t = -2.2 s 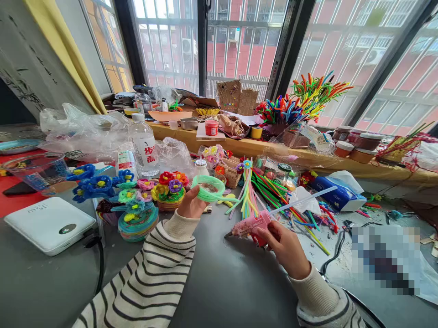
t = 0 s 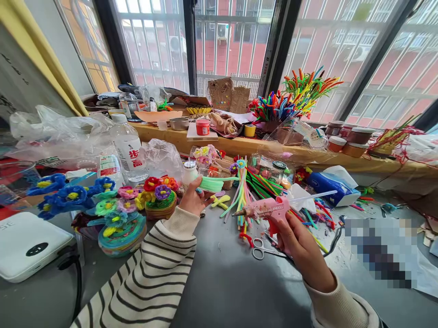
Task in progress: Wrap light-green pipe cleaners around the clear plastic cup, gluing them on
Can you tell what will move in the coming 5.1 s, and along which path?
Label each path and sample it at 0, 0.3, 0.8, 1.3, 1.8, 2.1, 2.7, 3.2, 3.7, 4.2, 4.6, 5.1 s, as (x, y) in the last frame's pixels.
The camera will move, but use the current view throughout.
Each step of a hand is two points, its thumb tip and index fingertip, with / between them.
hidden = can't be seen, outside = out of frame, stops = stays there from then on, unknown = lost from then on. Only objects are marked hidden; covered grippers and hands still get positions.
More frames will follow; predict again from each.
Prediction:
clear plastic cup wrapped in light-green pipe cleaners: (211, 184) (221, 189) (234, 196) (238, 200) stops
pink hot glue gun: (273, 210) (276, 212) (285, 206) (285, 204) (285, 204) (286, 202) (291, 200) (290, 201) (292, 201) (295, 202) stops
left hand: (203, 176)/(205, 181) (212, 180)/(213, 187) (226, 187)/(227, 194) (230, 190)/(233, 198) (234, 192)/(236, 202) (235, 192)/(232, 211) (234, 192)/(233, 210) (235, 193)/(235, 209) (232, 192)/(236, 205) (233, 192)/(238, 203) stops
right hand: (278, 219)/(272, 223) (272, 232)/(274, 227) (277, 221)/(280, 220) (275, 215)/(281, 215) (274, 214)/(282, 216) (272, 214)/(285, 214) (276, 214)/(292, 212) (278, 215)/(291, 213) (280, 216)/(291, 215) (283, 217)/(295, 224) (285, 218)/(296, 226) (287, 218)/(297, 227)

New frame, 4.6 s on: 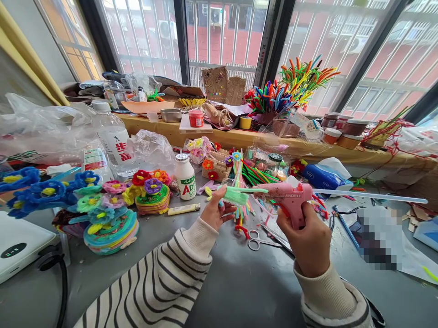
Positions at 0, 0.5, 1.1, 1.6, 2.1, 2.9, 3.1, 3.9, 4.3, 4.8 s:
pink hot glue gun: (292, 194) (293, 194) (296, 197) (297, 197) (301, 197) stops
left hand: (228, 185)/(232, 197) (228, 185)/(232, 195) (225, 185)/(231, 194) (224, 184)/(232, 193) (221, 185)/(233, 192) (220, 184)/(231, 191) stops
right hand: (281, 210)/(291, 218) (283, 210)/(293, 219) (286, 210)/(294, 219) (288, 211)/(297, 221) (290, 210)/(298, 219) (291, 210)/(298, 221) (292, 210)/(298, 220) (296, 210)/(301, 221) stops

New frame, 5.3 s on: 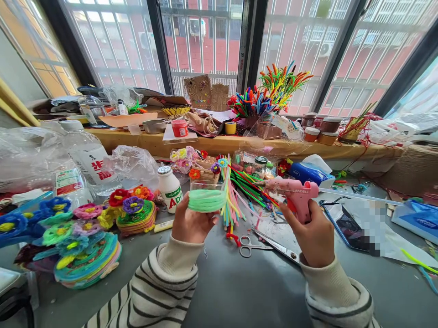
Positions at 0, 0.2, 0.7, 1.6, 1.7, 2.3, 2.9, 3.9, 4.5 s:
clear plastic cup wrapped in light-green pipe cleaners: (206, 199) (191, 191) (187, 189) (200, 203) (200, 203) (204, 208) (212, 204) stops
pink hot glue gun: (297, 191) (298, 200) (289, 232) (268, 238) stops
left hand: (189, 193)/(210, 191) (173, 187)/(196, 188) (169, 186)/(190, 192) (188, 202)/(201, 188) (188, 202)/(202, 189) (185, 204)/(210, 197) (199, 198)/(212, 200) stops
right hand: (281, 203)/(295, 211) (288, 211)/(300, 218) (294, 242)/(297, 235) (234, 212)/(237, 215) (236, 212)/(238, 216) (233, 213)/(238, 220) (238, 202)/(239, 200) (243, 205)/(233, 207) (243, 204)/(233, 206)

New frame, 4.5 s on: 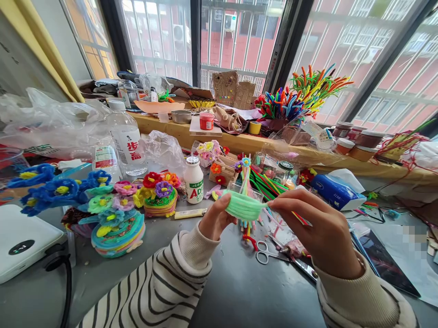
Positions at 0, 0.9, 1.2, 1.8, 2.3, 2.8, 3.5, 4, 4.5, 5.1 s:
clear plastic cup wrapped in light-green pipe cleaners: (244, 204) (242, 206) (242, 205) (245, 205) (246, 207) (246, 207) (246, 207) (244, 209) (243, 212) (247, 226)
left hand: (230, 192)/(241, 200) (237, 196)/(238, 206) (235, 195)/(237, 204) (237, 194)/(241, 204) (233, 193)/(243, 202) (233, 193)/(247, 202) (228, 193)/(250, 204) (223, 196)/(243, 201) (221, 198)/(243, 199) (224, 203)/(245, 207)
right hand: (279, 209)/(268, 209) (274, 212)/(258, 206) (277, 213)/(263, 205) (282, 211)/(268, 210) (282, 213)/(268, 212) (280, 213)/(266, 213) (278, 212)/(270, 208) (275, 219)/(279, 213) (273, 221)/(281, 215) (272, 234)/(277, 212)

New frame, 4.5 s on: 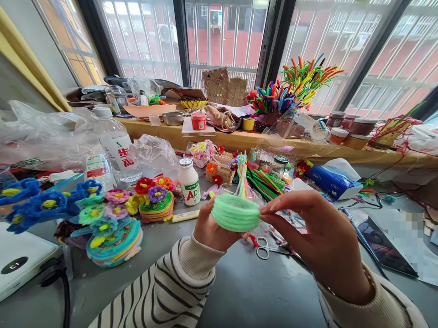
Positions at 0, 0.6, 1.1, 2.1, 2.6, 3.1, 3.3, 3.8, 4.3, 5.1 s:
clear plastic cup wrapped in light-green pipe cleaners: (236, 211) (241, 225) (246, 220) (257, 181) (231, 196) (233, 197) (233, 197) (234, 198) (240, 201) (243, 205)
left hand: (215, 198)/(237, 197) (218, 203)/(240, 206) (229, 194)/(256, 219) (230, 191)/(236, 197) (241, 213)/(243, 195) (245, 213)/(235, 187) (247, 214)/(232, 185) (246, 217)/(229, 183) (246, 219)/(233, 188) (246, 219)/(234, 182)
right hand: (266, 218)/(273, 211) (266, 231)/(270, 208) (262, 236)/(266, 235) (250, 185)/(258, 185) (242, 212)/(245, 210) (244, 212)/(246, 212) (245, 212)/(246, 213) (246, 216)/(245, 213) (256, 215)/(251, 202) (252, 209)/(241, 211)

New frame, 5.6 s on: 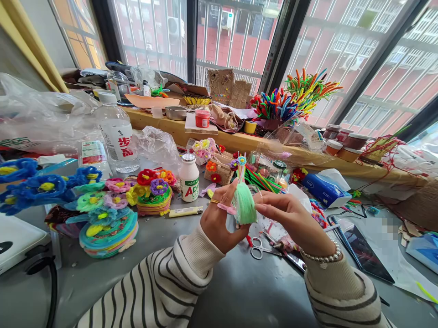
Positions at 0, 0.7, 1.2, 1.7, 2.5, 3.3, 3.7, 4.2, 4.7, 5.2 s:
clear plastic cup wrapped in light-green pipe cleaners: (246, 203) (245, 203) (245, 204) (244, 203) (233, 195) (235, 198) stops
left hand: (245, 219)/(239, 181) (245, 219)/(240, 181) (244, 218)/(238, 180) (245, 218)/(238, 181) (244, 203)/(239, 191) (246, 203)/(245, 194) (243, 200)/(245, 195) (249, 207)/(243, 192) (249, 208)/(244, 191) (247, 204)/(248, 196)
right hand: (256, 208)/(245, 212) (255, 209)/(247, 216) (253, 210)/(244, 211) (252, 208)/(243, 210) (249, 213)/(244, 206) (247, 209)/(244, 210) (246, 213)/(241, 212) (249, 216)/(241, 212) (249, 215)/(242, 212) (247, 219)/(244, 209)

